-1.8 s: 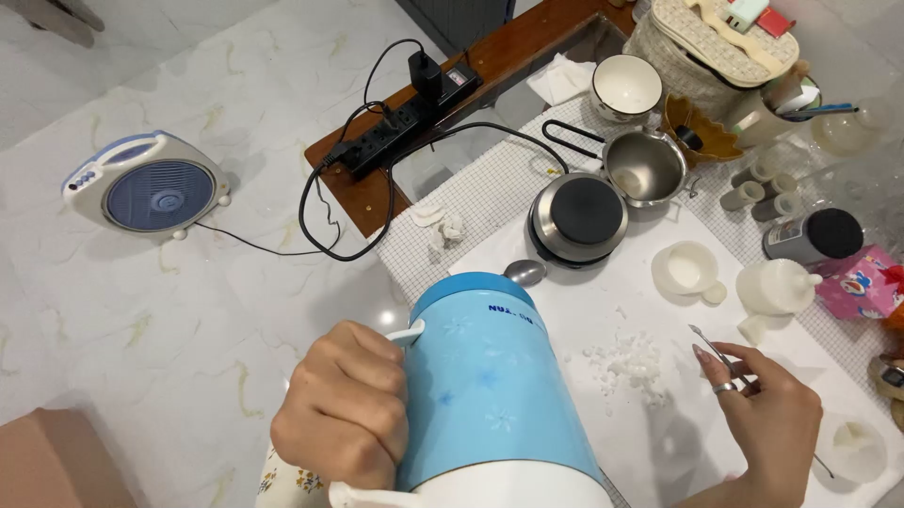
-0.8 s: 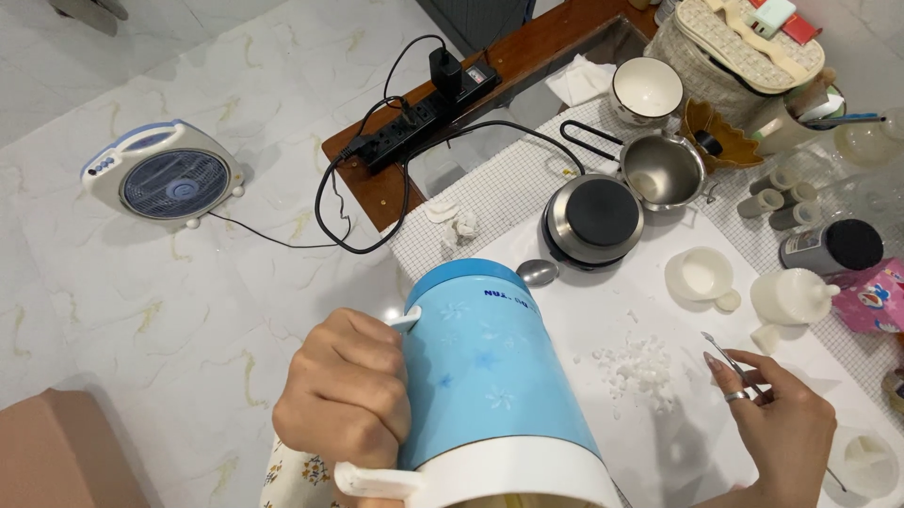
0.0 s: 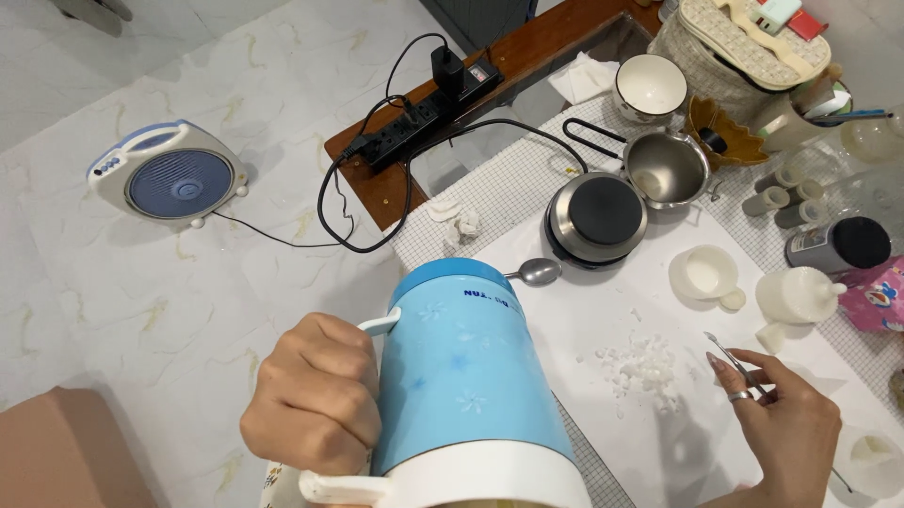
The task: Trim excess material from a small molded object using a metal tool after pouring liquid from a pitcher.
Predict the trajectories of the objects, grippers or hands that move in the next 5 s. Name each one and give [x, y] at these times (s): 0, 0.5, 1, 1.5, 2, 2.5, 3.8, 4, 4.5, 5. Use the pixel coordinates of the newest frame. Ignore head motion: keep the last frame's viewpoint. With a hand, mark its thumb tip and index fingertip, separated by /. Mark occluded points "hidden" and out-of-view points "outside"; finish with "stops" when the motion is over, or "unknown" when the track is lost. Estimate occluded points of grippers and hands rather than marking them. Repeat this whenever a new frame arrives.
blue and white pitcher: [466, 399] [441, 396] [432, 389] [471, 160] [485, 143] [478, 138] stops
thin metal sculpting tool: [771, 404] [766, 402] [771, 404] [792, 414] [799, 418] [833, 433] [879, 449] [872, 451] [862, 456] [845, 455]
small white molded piece: hidden hidden hidden hidden hidden hidden [814, 359] [839, 365] [813, 378] [812, 374]
left hand: [366, 433]/[347, 453] [340, 425]/[319, 450] [293, 420]/[299, 367] [414, 131]/[401, 165] [436, 120]/[434, 148] [598, 277]/[606, 255] [816, 389]/[841, 362] [846, 401]/[862, 372] [820, 420]/[863, 390] [820, 410]/[869, 384]
right hand: [718, 362]/[729, 358] [712, 364]/[724, 356] [719, 364]/[730, 359] [733, 370]/[748, 361] [736, 370]/[752, 361] [780, 385]/[803, 371] [862, 420]/[858, 413] [848, 416]/[837, 412] [836, 424]/[818, 414] [822, 424]/[803, 418]

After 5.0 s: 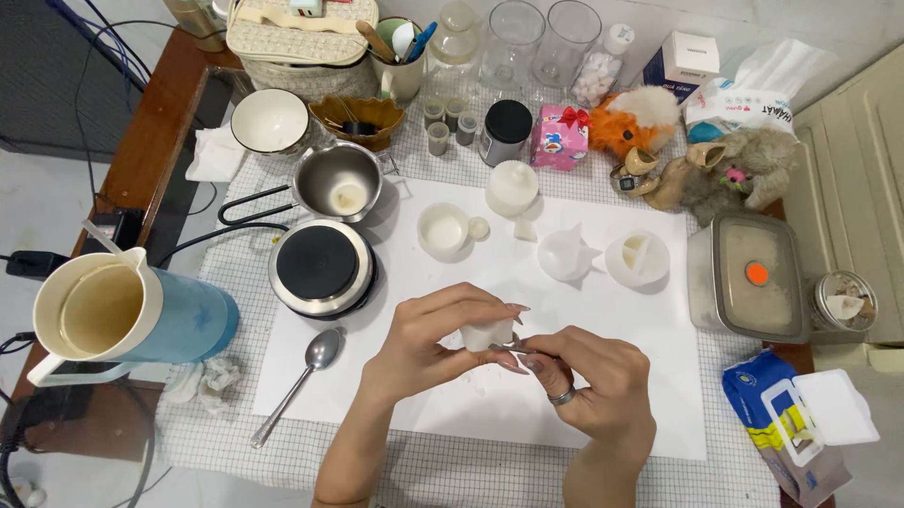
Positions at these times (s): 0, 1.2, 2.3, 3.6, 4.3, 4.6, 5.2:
thin metal sculpting tool: [562, 358] [581, 340] [564, 340] [561, 325] [554, 343] [555, 343] [542, 324]
small white molded piece: [486, 333] [489, 337] [488, 323] [479, 288] [481, 320] [476, 324] [460, 310]
left hand: [514, 353]/[517, 310] [525, 343]/[516, 326] [525, 338]/[513, 320] [458, 289]/[500, 291] [516, 337]/[504, 316] [513, 335]/[499, 319] [497, 303]/[484, 304]
right hand: [532, 352]/[526, 350] [536, 340]/[533, 330] [534, 328]/[522, 326] [520, 314]/[512, 311] [525, 339]/[510, 330] [517, 337]/[511, 328] [511, 312]/[502, 307]

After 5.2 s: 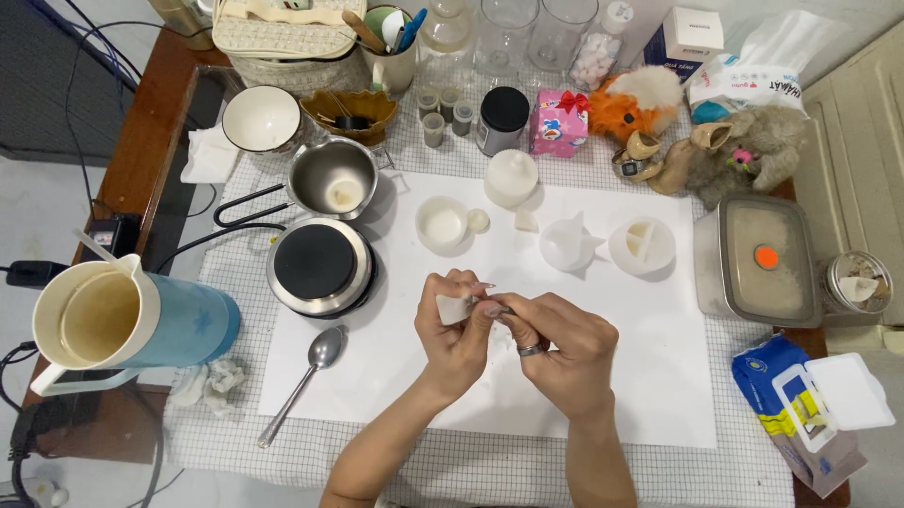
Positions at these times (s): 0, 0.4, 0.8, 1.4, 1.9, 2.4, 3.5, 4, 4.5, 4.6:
thin metal sculpting tool: [540, 320] [545, 327] [549, 335] [533, 322] [543, 325] [554, 339] [564, 323] [562, 344] [566, 340] [562, 335]
small white molded piece: [455, 308] [457, 286] [472, 317] [450, 316] [470, 299] [474, 332] [476, 298] [482, 331] [474, 342] [471, 338]
left hand: [493, 300]/[479, 300] [512, 328]/[484, 277] [512, 326]/[500, 318] [485, 308]/[480, 300] [513, 325]/[494, 285] [515, 363]/[504, 321] [535, 332]/[498, 296] [520, 349]/[508, 319] [507, 342]/[500, 334] [503, 337]/[496, 330]
right hand: [507, 308]/[497, 303] [517, 311]/[499, 302] [520, 321]/[509, 323] [500, 309]/[488, 311] [507, 315]/[500, 315] [518, 334]/[505, 331] [525, 310]/[518, 308] [517, 339]/[508, 338] [528, 325]/[513, 332] [519, 326]/[513, 325]

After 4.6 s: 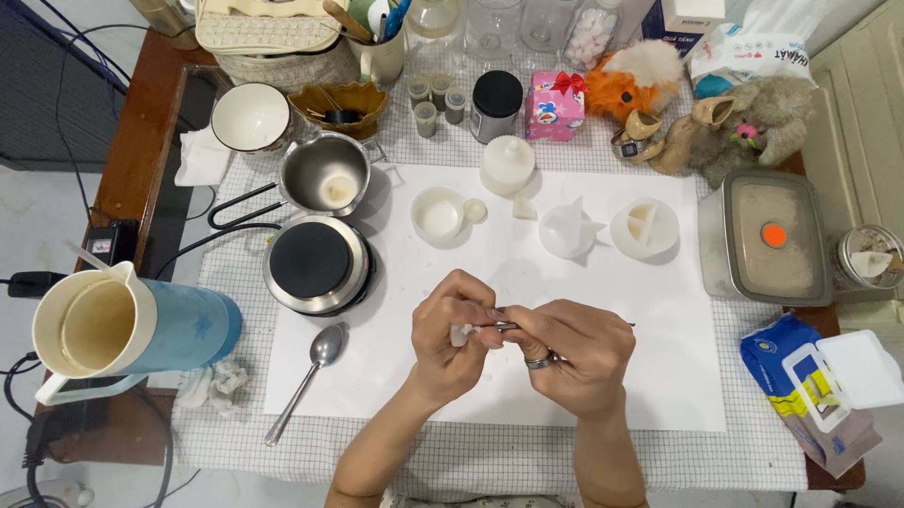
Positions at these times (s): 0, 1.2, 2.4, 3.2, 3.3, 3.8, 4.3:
thin metal sculpting tool: [555, 326] [558, 316] [566, 349] [543, 327] [540, 325] [555, 317] [555, 322]
small white molded piece: [462, 333] [459, 314] [477, 341] [453, 330] [453, 329] [464, 318] [468, 313]
left hand: [493, 330]/[488, 323] [502, 326]/[495, 299] [517, 376]/[501, 331] [494, 327]/[473, 312] [498, 323]/[472, 308] [504, 329]/[484, 297] [504, 344]/[493, 297]
right hand: [511, 319]/[505, 317] [515, 303]/[508, 303] [520, 343]/[515, 346] [499, 318]/[495, 316] [497, 313]/[493, 312] [509, 307]/[504, 305] [511, 318]/[502, 315]

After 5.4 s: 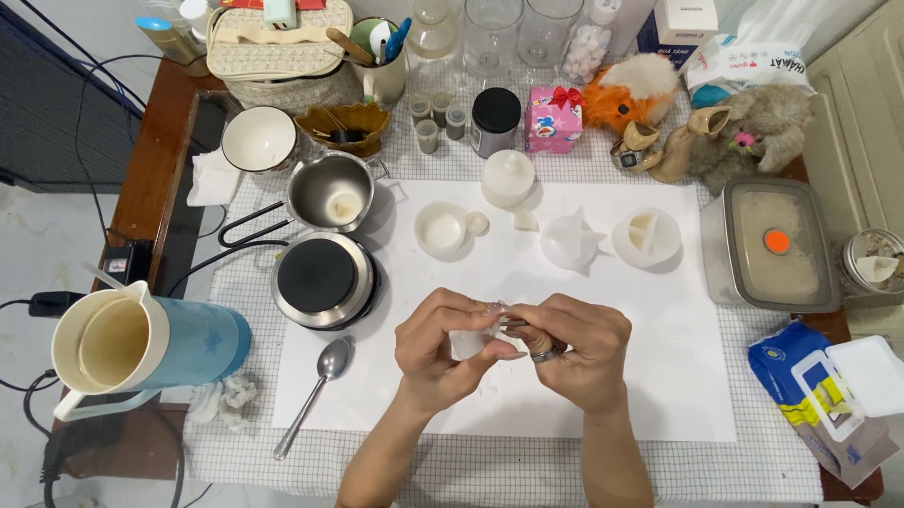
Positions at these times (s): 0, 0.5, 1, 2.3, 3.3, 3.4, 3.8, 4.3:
thin metal sculpting tool: [559, 326] [573, 318] [563, 341] [575, 308] [594, 310] [596, 310] [598, 307] [558, 321]
small white molded piece: [470, 340] [475, 319] [470, 335] [478, 320] [473, 310] stops
left hand: [511, 349]/[493, 318] [511, 325]/[501, 293] [518, 355]/[501, 313] [516, 328]/[504, 281] [514, 304]/[515, 295] [509, 303]/[513, 297] [504, 308]/[511, 302] [465, 308]/[476, 300]
right hand: [509, 319]/[503, 317] [523, 304]/[521, 296] [515, 337]/[508, 331] [531, 293]/[527, 289] [541, 296]/[541, 291] [542, 295]/[542, 289] [546, 291]/[546, 285] [521, 310]/[517, 297]

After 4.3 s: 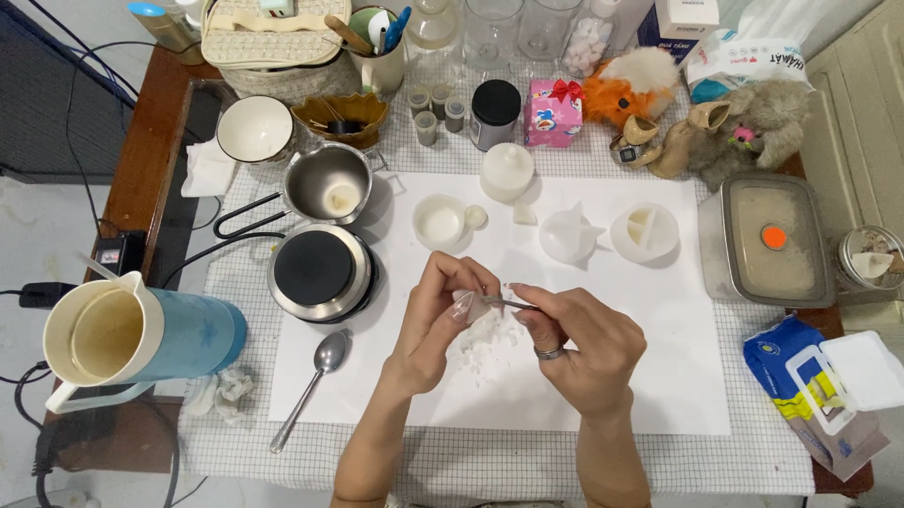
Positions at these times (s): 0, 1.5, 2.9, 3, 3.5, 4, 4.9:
thin metal sculpting tool: [559, 315] [552, 340] [546, 322] [538, 323] [555, 324] [553, 330] [570, 330]
small white molded piece: [470, 303] [467, 325] [444, 323] [441, 321] [461, 304] [461, 316] [468, 334]
left hand: [466, 300]/[476, 293] [503, 337]/[493, 322] [478, 310]/[468, 307] [472, 307]/[468, 306] [492, 319]/[493, 289] [492, 325]/[491, 301] [492, 327]/[486, 324]
right hand: [521, 303]/[518, 290] [522, 334]/[516, 327] [495, 310]/[497, 300] [490, 312]/[495, 300] [507, 322]/[506, 310] [506, 330]/[505, 317] [516, 313]/[514, 313]

